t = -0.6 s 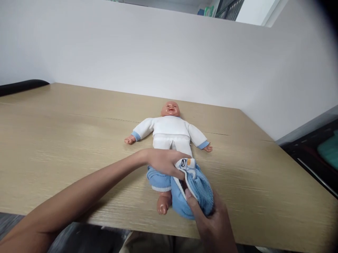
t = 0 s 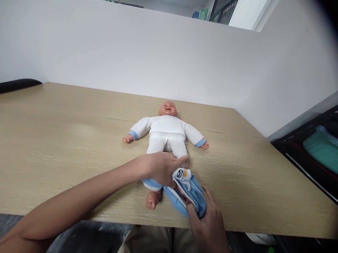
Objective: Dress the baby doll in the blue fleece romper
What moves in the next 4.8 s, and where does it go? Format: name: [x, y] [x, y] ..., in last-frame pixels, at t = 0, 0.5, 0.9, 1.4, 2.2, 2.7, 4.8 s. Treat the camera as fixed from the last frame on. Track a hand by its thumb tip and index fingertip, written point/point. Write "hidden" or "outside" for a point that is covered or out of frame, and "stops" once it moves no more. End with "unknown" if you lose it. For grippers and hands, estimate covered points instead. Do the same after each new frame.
blue fleece romper: [182, 191] [183, 188] [182, 185] [181, 173] [171, 164] [168, 167] [167, 156]
left hand: [174, 187]/[186, 164] [177, 183]/[190, 162] [180, 182]/[183, 161] [177, 182]/[185, 161] [160, 150]/[161, 149] [154, 146]/[155, 148] [156, 127]/[156, 130]
right hand: [192, 200]/[190, 186] [193, 190]/[194, 178] [190, 189]/[196, 171] [195, 181]/[193, 175] [188, 147]/[188, 149] [185, 150]/[182, 152] [186, 133]/[187, 136]

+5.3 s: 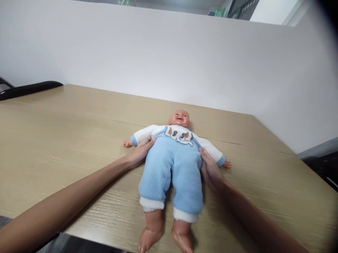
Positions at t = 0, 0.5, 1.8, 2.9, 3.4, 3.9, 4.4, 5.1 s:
baby doll in white top: [176, 155] [176, 156] [176, 149] [175, 149] [176, 147] [176, 148] [176, 151] [176, 151]
left hand: [159, 139]/[160, 141] [158, 135]/[155, 141] [152, 136]/[152, 137] [156, 126]/[154, 129] unknown
right hand: [199, 147]/[193, 145] [201, 145]/[195, 144] [156, 124]/[153, 120] [166, 126]/[169, 127] [173, 123]/[176, 127] [175, 123]/[178, 126] [179, 128]/[182, 133] [194, 139]/[196, 135]

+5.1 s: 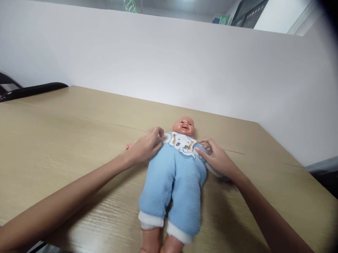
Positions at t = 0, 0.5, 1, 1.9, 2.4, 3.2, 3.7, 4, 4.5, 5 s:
left hand: [164, 141]/[164, 139] [201, 149]/[198, 145] [207, 153]/[208, 149] [200, 143]/[197, 142] [195, 138]/[196, 134] [198, 143]/[197, 140] [199, 142]/[197, 140] [189, 146]/[188, 142] [161, 151]/[160, 154] [160, 145]/[159, 148]
right hand: [196, 149]/[198, 144] [224, 177]/[227, 166] [204, 151]/[204, 145] unknown

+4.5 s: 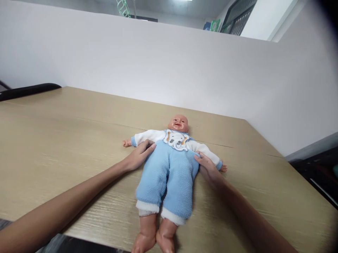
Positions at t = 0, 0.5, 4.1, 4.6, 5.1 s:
baby doll in white top: [172, 157] [174, 156] hidden hidden [163, 141]
blue fleece romper: [168, 172] [171, 171] hidden hidden [155, 155]
right hand: [193, 153]/[192, 157] [197, 156]/[199, 154] [168, 147]/[166, 147] [181, 160]/[190, 166] [196, 168]/[207, 176]

